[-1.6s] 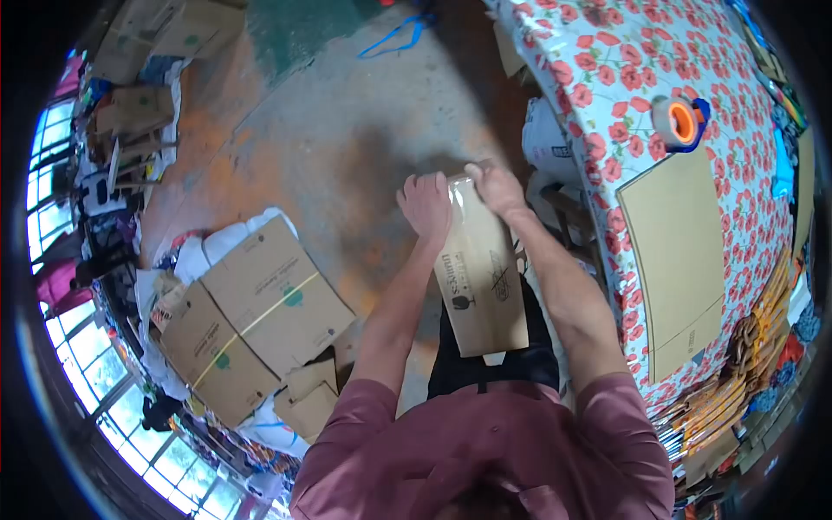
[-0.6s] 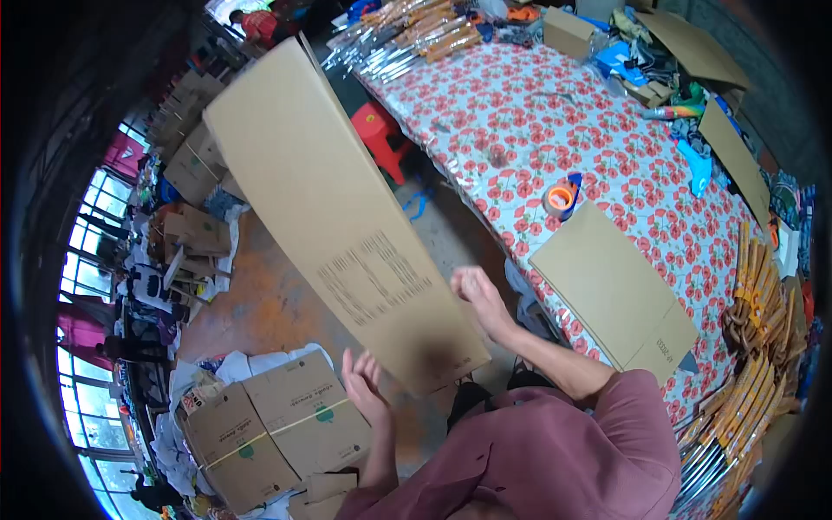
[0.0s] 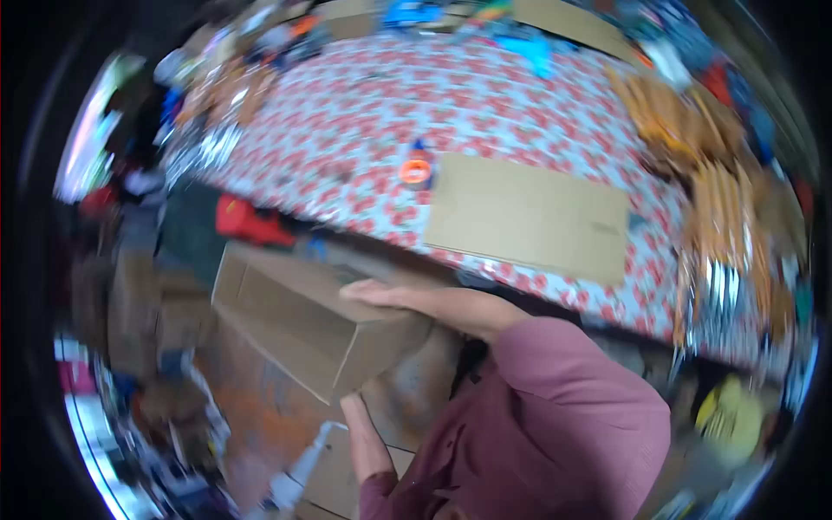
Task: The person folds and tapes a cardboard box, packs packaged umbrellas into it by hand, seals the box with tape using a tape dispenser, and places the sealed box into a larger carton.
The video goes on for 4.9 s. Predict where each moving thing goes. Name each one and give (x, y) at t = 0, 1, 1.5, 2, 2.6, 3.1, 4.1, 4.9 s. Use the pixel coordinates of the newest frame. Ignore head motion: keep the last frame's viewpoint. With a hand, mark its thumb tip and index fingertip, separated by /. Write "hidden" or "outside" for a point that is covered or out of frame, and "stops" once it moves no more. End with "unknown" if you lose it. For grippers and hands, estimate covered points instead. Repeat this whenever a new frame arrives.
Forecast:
large tall cardboard carton: (312, 318) (366, 284) stops
small long cardboard box: (526, 216) (531, 217) (562, 215) (582, 188) (572, 188) (557, 201) (546, 193) (529, 192)
left hand: (313, 361)/(329, 343) (414, 233)/(399, 230) (468, 209)/(450, 193) (536, 161)/(537, 153) (544, 134)/(548, 120) (510, 182)/(500, 149) (517, 157)/(478, 110) (524, 161)/(493, 129)
right hand: (344, 297)/(344, 294) (612, 249)/(623, 244) (641, 244)/(641, 236) (673, 224)/(698, 210) (648, 235)/(645, 226) (614, 230)/(608, 218) (604, 219)/(612, 197) (413, 172)/(430, 162)

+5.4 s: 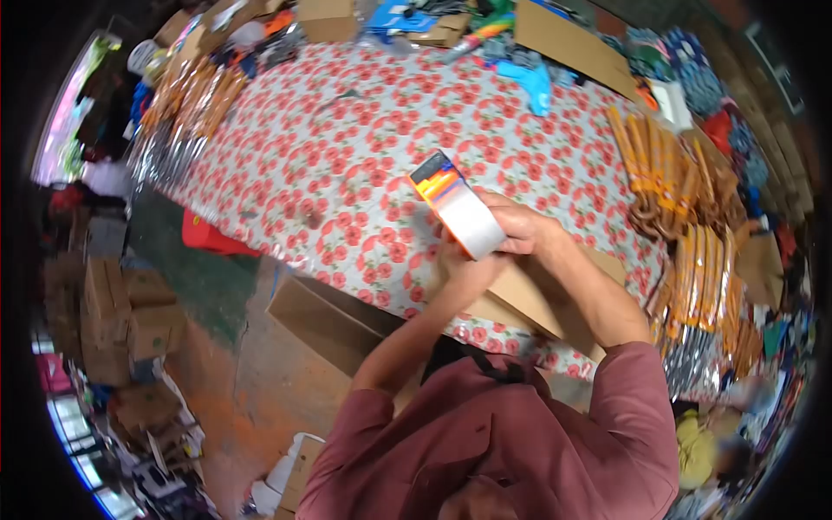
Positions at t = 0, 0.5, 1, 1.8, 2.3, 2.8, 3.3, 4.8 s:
small long cardboard box: (526, 286) (536, 286) (533, 285) (529, 281) (524, 282) (519, 284) (502, 283) (523, 275)
blue and orange tape dispenser: (458, 205) (576, 266) (572, 282) (529, 257) (549, 267) (631, 349) (642, 308) (643, 311)
left hand: (504, 244)/(492, 223) (512, 252)/(509, 231) (525, 254)/(520, 241) (472, 217)/(470, 225) (456, 216)/(445, 218) (458, 217)/(449, 220) (430, 198)/(417, 192) (678, 199)/(655, 183)
right hand: (461, 215)/(441, 202) (595, 281)/(585, 251) (584, 312)/(582, 285) (543, 291)/(539, 262) (566, 293)/(556, 270) (646, 372)/(645, 354) (640, 324)/(653, 306) (682, 242)/(677, 233)

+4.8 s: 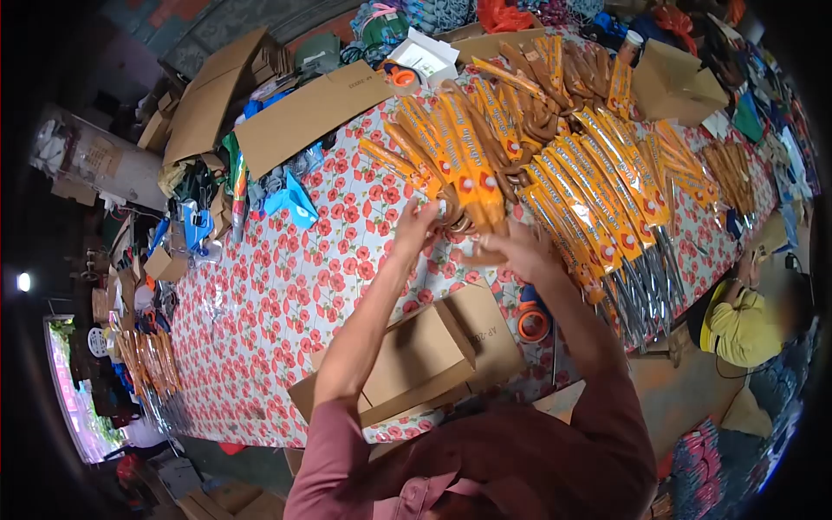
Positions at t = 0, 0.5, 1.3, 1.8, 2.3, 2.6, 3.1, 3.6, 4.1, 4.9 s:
umbrella in orange sleeve: (468, 162) (401, 179) (367, 358) (376, 351) (389, 345) (379, 363) stops
umbrella in orange sleeve: (422, 162) (401, 234) (397, 363) (384, 365) (393, 349) (399, 354) (399, 354) hidden hidden hidden
umbrella in orange sleeve: hidden hidden hidden hidden (449, 146) (445, 135) (322, 306) (357, 389) (383, 378) (388, 357)
umbrella in orange sleeve: hidden hidden hidden hidden hidden hidden (320, 281) (408, 381) (398, 390) (399, 382)
left hand: (437, 202)/(418, 198) (417, 219)/(418, 215) (375, 379)/(373, 366) (368, 376)/(366, 353) (368, 372)/(367, 349) (378, 291)/(374, 273) (332, 294)/(338, 283) (390, 399)/(395, 378) (370, 390)/(373, 382) (363, 270)/(361, 263)
right hand: (484, 241)/(481, 225) (443, 282)/(442, 257) (399, 355)/(394, 339) (392, 340)/(384, 334) (461, 192)/(462, 162) (458, 180)/(457, 158) (417, 363)/(399, 330) (405, 373)/(393, 363) (439, 365)/(430, 356) (507, 106)/(521, 97)

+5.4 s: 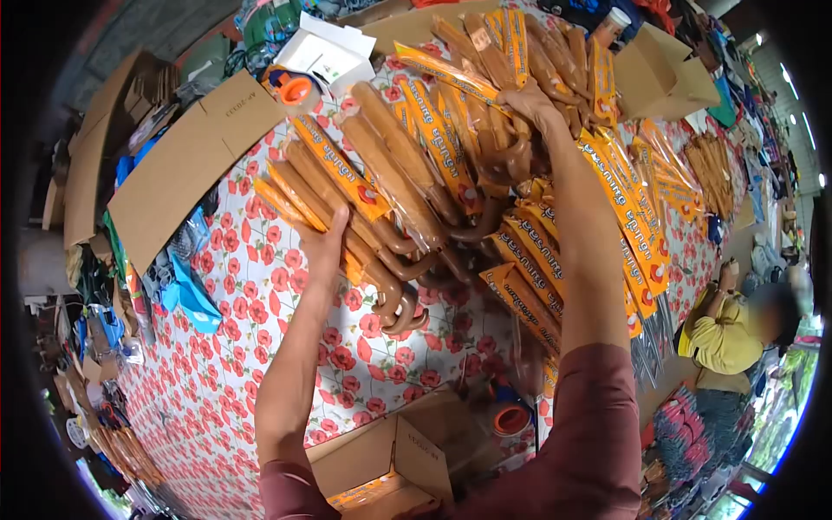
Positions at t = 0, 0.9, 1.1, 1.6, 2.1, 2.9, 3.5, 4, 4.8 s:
umbrella in orange sleeve: (306, 214) (254, 271) (238, 303) (199, 336) (348, 516) (364, 477) (364, 477) hidden hidden
umbrella in orange sleeve: hidden (316, 167) (306, 174) (307, 115) (305, 460) (335, 477) (345, 475) hidden hidden
umbrella in orange sleeve: hidden hidden hidden (253, 403) (253, 403) (253, 403) (245, 343) (358, 494) (336, 447)
umbrella in orange sleeve: hidden hidden hidden hidden hidden (227, 450) (252, 318) outside (364, 519)
umbrella in orange sleeve: (452, 74) (293, 209) (284, 220) (313, 208) stops
left hand: (344, 207)/(307, 206) (293, 288)/(254, 273) (272, 320)/(252, 306) (219, 381)/(207, 368) outside outside (254, 348)/(253, 344) outside outside
right hand: (494, 103)/(519, 93) (359, 255)/(377, 190) (354, 246)/(362, 206) (408, 258)/(412, 207) outside (339, 518)/(343, 513) (269, 358)/(270, 328) outside (395, 508)/(400, 502)

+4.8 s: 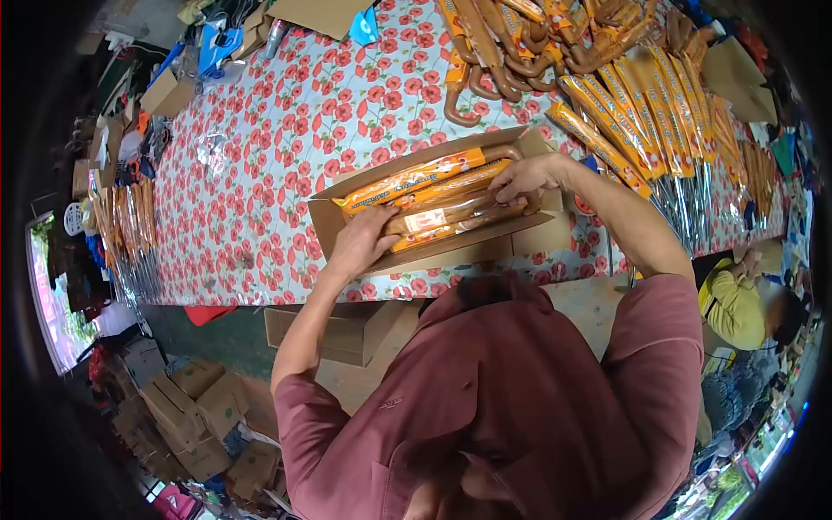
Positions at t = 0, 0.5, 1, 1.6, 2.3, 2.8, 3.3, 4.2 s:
umbrella in orange sleeve: hidden hidden hidden (390, 12) (444, 164) (443, 167) (436, 172) (436, 172)
umbrella in orange sleeve: hidden hidden (474, 28) (570, 43) (487, 216) (434, 195) (440, 194) hidden
umbrella in orange sleeve: (456, 75) (456, 75) (456, 75) (456, 75) (456, 75) (456, 75) (463, 52) (448, 208)
umbrella in orange sleeve: hidden hidden hidden (485, 52) (485, 52) (485, 52) (482, 41) (518, 61)
left hand: (393, 235)/(394, 214) (402, 228)/(399, 210) (432, 30)/(430, 27) (378, 47)/(381, 30) (393, 188)/(400, 165) (389, 190)/(396, 169) (457, 66)/(448, 51) (409, 233)/(420, 203)
right hand: (496, 199)/(496, 205) (476, 179)/(473, 170) (482, 63)/(487, 46) (591, 101)/(592, 69) (578, 246)/(553, 220) (484, 182)/(476, 170) (473, 68)/(488, 42) (638, 156)/(607, 105)

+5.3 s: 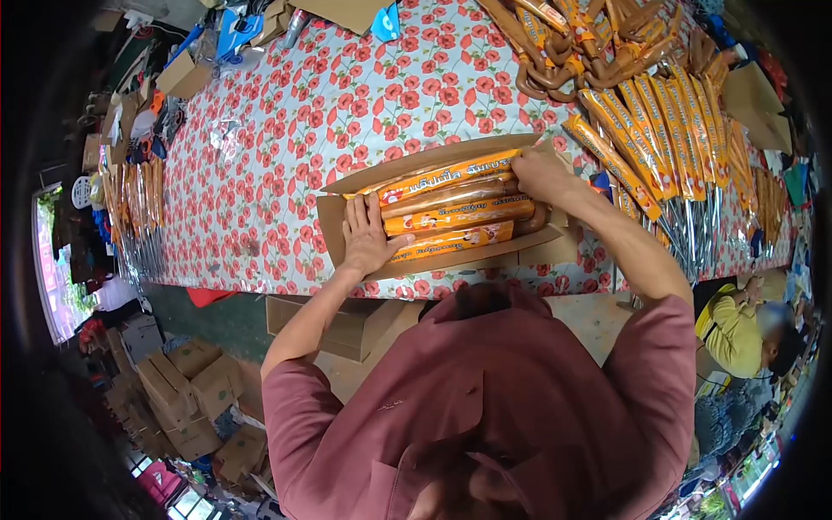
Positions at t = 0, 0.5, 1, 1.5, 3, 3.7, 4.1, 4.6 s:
small long cardboard box: (442, 208) (442, 208) (448, 210) (444, 222) (436, 227) (441, 226) (446, 227) (459, 232)
blue and orange tape dispenser: (598, 186) (598, 186) (598, 186) (598, 186) (598, 186) (598, 186) (598, 186) (596, 203)
left hand: (412, 236)/(370, 192) (378, 237)/(359, 192) (373, 268)/(362, 207) (377, 266)/(371, 203) (416, 254)/(429, 231) (419, 270)/(425, 242) (423, 269)/(421, 245) (425, 266)/(425, 233)
right hand: (529, 175)/(522, 169) (542, 216)/(536, 213) (540, 185)/(541, 163) (507, 239)/(513, 201) (423, 186)/(424, 175) (406, 202)/(396, 171) (449, 206)/(455, 178) (599, 215)/(612, 205)

